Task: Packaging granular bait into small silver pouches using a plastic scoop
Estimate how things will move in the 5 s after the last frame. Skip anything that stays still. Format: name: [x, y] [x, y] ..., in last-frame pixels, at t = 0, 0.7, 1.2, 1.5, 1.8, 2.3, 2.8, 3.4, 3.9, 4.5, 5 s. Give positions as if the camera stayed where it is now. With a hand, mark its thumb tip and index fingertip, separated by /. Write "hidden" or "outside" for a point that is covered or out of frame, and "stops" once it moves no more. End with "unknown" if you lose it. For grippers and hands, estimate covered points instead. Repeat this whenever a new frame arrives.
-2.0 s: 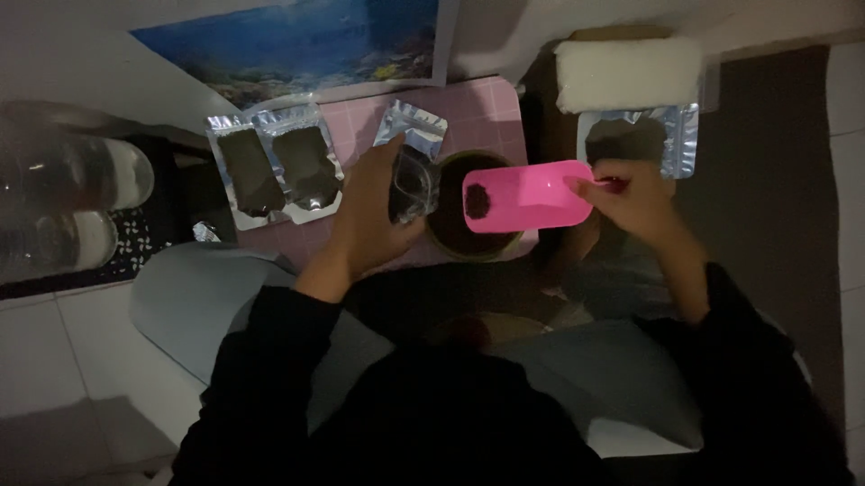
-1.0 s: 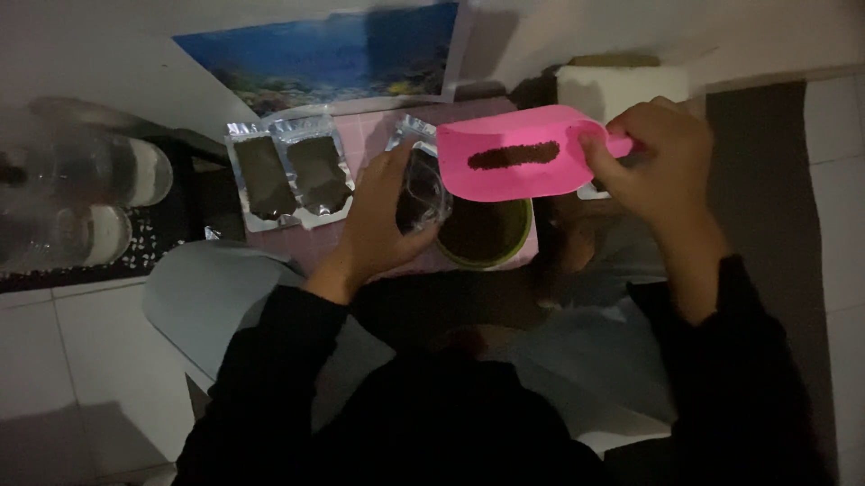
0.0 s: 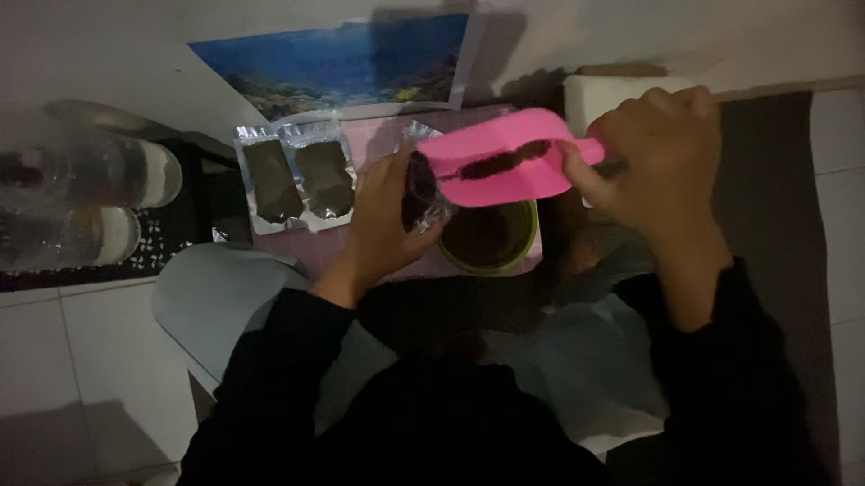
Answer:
pink plastic scoop: [506, 158] [504, 160] [502, 166] [508, 159] [527, 152] [529, 198] [507, 207] [505, 208] [536, 210] [545, 192] [534, 166]
left hand: [443, 217]/[416, 140] [444, 214]/[413, 142] [443, 218]/[413, 142] [443, 217]/[413, 142] [438, 219]/[412, 142] [436, 228]/[417, 150] [440, 234]/[427, 153] [439, 234]/[426, 153] [433, 224]/[421, 147] [440, 230]/[426, 151] [443, 233]/[417, 145]
right hand: [563, 133]/[596, 144] [553, 137]/[599, 150] [558, 148]/[595, 152] [558, 134]/[599, 148] [585, 134]/[620, 132] [561, 179]/[600, 185] [531, 197]/[563, 202] [538, 193]/[566, 204] [582, 205]/[591, 216] [591, 182]/[603, 191] [586, 148]/[611, 155]

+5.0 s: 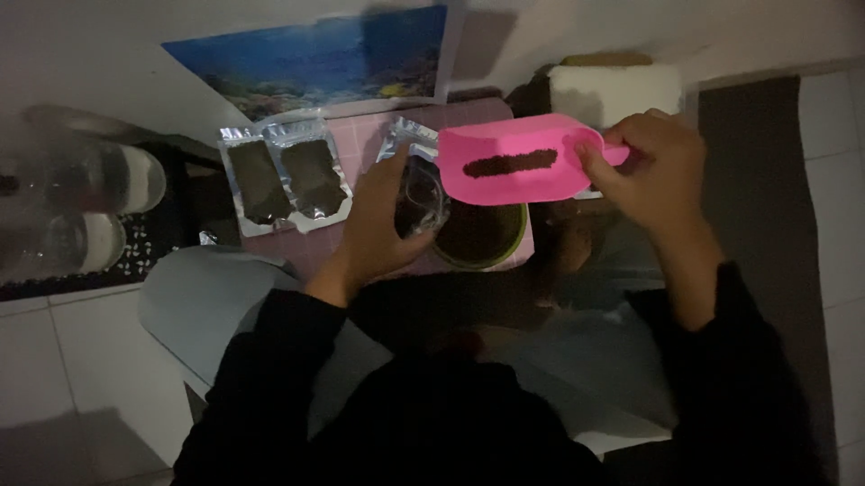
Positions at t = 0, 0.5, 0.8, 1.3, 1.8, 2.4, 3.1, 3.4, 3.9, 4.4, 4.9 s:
pink plastic scoop: [527, 159] [503, 159] [496, 155] [493, 161] [490, 166] [489, 205] [508, 212] stops
silver zip pouch with clear front: [422, 197] [416, 193] [418, 193] [417, 196] [416, 196] [387, 174] [430, 125] [441, 99] [468, 107] [464, 108] [460, 141]
left hand: [436, 229]/[408, 139] [436, 218]/[403, 140] [435, 216]/[401, 141] [438, 211]/[404, 139] [439, 212]/[404, 140] [426, 188]/[349, 121] [451, 162]/[407, 103] [446, 156]/[430, 121] [448, 173]/[439, 151] [455, 161]/[441, 129] [466, 171]/[448, 139]
right hand: [580, 139]/[605, 147] [559, 134]/[589, 135] [555, 128]/[596, 137] [549, 135]/[583, 147] [544, 143]/[580, 152] [519, 188]/[537, 198] [445, 171]/[449, 151] [452, 156]/[465, 107] [476, 133]/[496, 90] [467, 145]/[475, 105] [436, 139]/[452, 111]

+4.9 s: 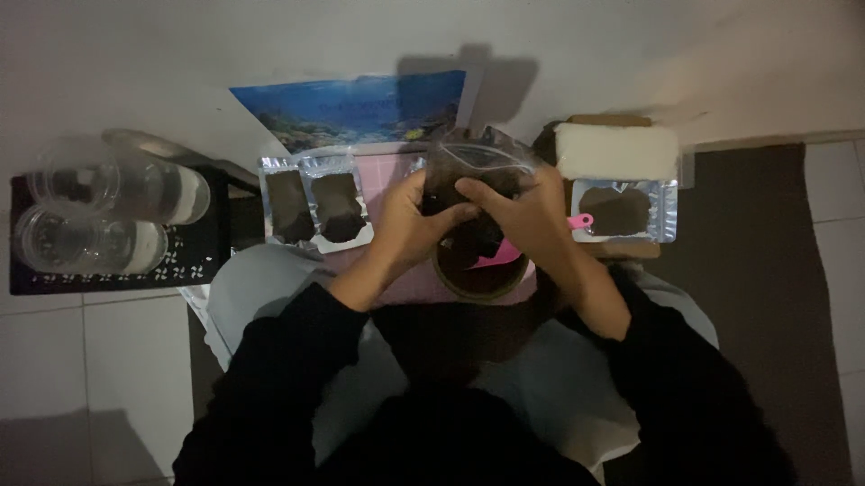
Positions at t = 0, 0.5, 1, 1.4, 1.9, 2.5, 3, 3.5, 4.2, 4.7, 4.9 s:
pink plastic scoop: [506, 252] [506, 252] [506, 252] [506, 252] [506, 252] [506, 252] [506, 252] [506, 252] [506, 252] [500, 227] [506, 229]
silver zip pouch with clear front: [476, 186] [465, 177] [448, 156] [455, 164] [470, 160] [458, 166] [438, 152] [449, 165] [417, 193] [415, 214] [419, 217]
left hand: [480, 213]/[465, 184] [466, 200]/[456, 176] [407, 166]/[427, 175] [409, 165]/[432, 173] [394, 156]/[376, 115] [418, 164]/[428, 153] [398, 157]/[413, 150] [422, 173]/[409, 135] [452, 217]/[391, 149] [442, 229]/[395, 158] [435, 236]/[405, 168]
right hand: [455, 184]/[469, 161] [499, 181]/[499, 182] [486, 199]/[505, 147] [509, 181]/[503, 152] [516, 162]/[505, 169] [525, 164]/[516, 123] [473, 214]/[471, 190] [473, 197]/[471, 201] [512, 208]/[513, 192] [523, 228]/[547, 223] [534, 231]/[561, 236]

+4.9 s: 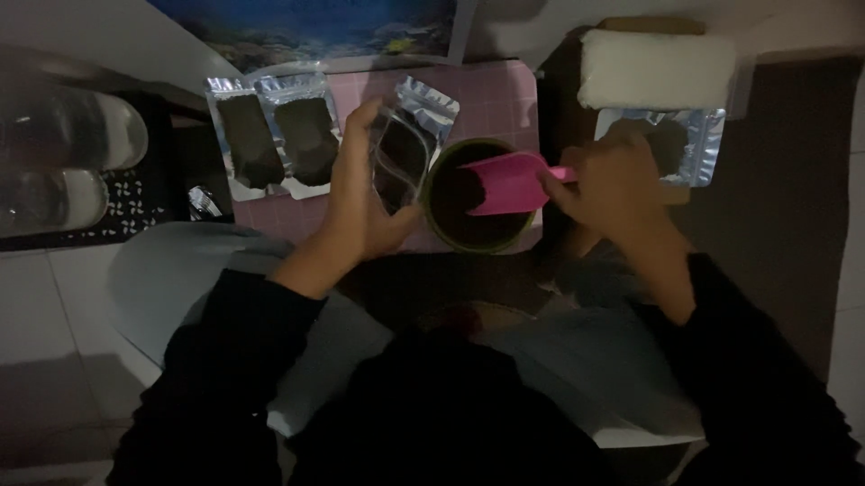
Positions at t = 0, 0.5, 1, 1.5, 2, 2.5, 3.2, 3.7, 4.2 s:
pink plastic scoop: [510, 184] [529, 187] [564, 175] [568, 155] [544, 158] [547, 158] [541, 161] [542, 156] [582, 125]
silver zip pouch with clear front: [401, 159] [398, 158] [419, 172] [431, 176] [426, 174] [426, 173] [427, 173] [428, 170] [423, 165]
left hand: [421, 184]/[381, 94] [423, 173]/[381, 85] [432, 206]/[416, 114] [449, 207]/[430, 119] [454, 208]/[426, 114] [454, 204]/[424, 112] [452, 204]/[425, 112] [451, 196]/[420, 110] [439, 193]/[414, 110]
right hand: [541, 171]/[572, 177] [587, 175]/[594, 189] [626, 160]/[634, 172] [653, 145]/[682, 151] [637, 137]/[676, 143] [641, 138]/[674, 146] [634, 144]/[668, 143] [631, 138]/[669, 139] [662, 128]/[696, 120]

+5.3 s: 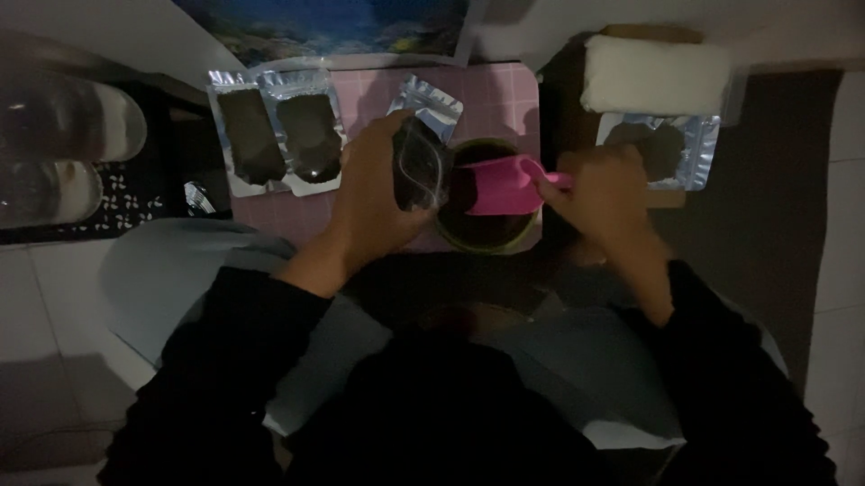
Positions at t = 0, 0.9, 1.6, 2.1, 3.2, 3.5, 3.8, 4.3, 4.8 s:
pink plastic scoop: [507, 185] [555, 195] [557, 167] [545, 170] [547, 166] [547, 170] [547, 175] [549, 166] [577, 141]
silver zip pouch with clear front: [422, 165] [421, 170] [432, 177] [431, 178] [434, 176] [433, 177] [432, 178] [434, 178] [426, 171]
left hand: [443, 196]/[408, 109] [440, 199]/[414, 111] [459, 209]/[434, 125] [456, 214]/[431, 123] [454, 213]/[429, 126] [451, 211]/[429, 126] [453, 213]/[429, 125] [448, 214]/[426, 127] [442, 192]/[410, 120]
right hand: [531, 176]/[569, 186] [622, 176]/[622, 190] [628, 155]/[647, 158] [620, 160]/[645, 166] [625, 153]/[660, 160] [628, 157]/[657, 152] [626, 159]/[657, 152] [627, 157]/[661, 151] [645, 142]/[672, 146]

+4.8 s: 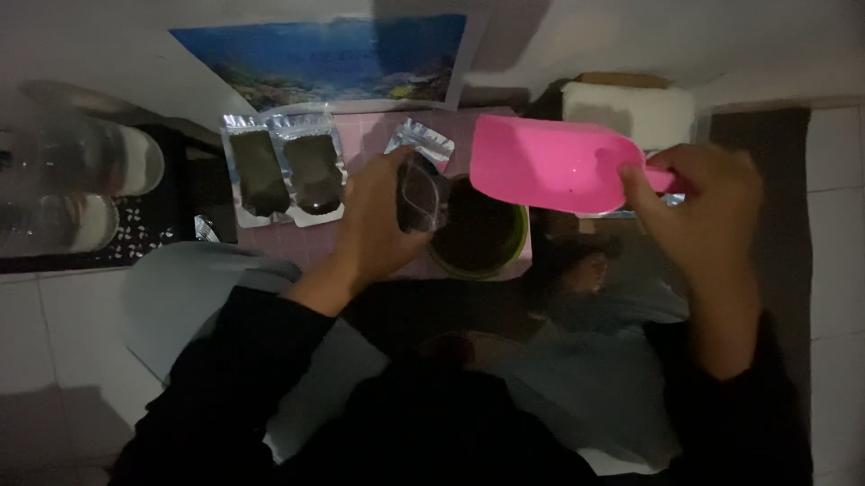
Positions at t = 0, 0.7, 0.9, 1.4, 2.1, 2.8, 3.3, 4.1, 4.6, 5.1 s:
pink plastic scoop: [562, 165] [502, 208] [499, 211] [520, 204] [552, 193] [548, 190] [532, 188] [534, 181] [527, 191] [559, 172]
left hand: [437, 212]/[406, 146] [436, 214]/[406, 138] [436, 214]/[406, 139] [436, 216]/[405, 138] [436, 224]/[416, 150] [449, 231]/[424, 157] [457, 237]/[431, 158] [447, 235]/[424, 157] [449, 236]/[423, 156] [429, 217]/[400, 145]
right hand: [624, 165]/[649, 168] [530, 203]/[561, 208] [522, 203]/[557, 206] [565, 198]/[582, 207] [613, 189]/[621, 195] [618, 186]/[642, 196] [600, 173]/[635, 181] [604, 171]/[642, 174] [593, 180]/[620, 172] [614, 174]/[642, 172]

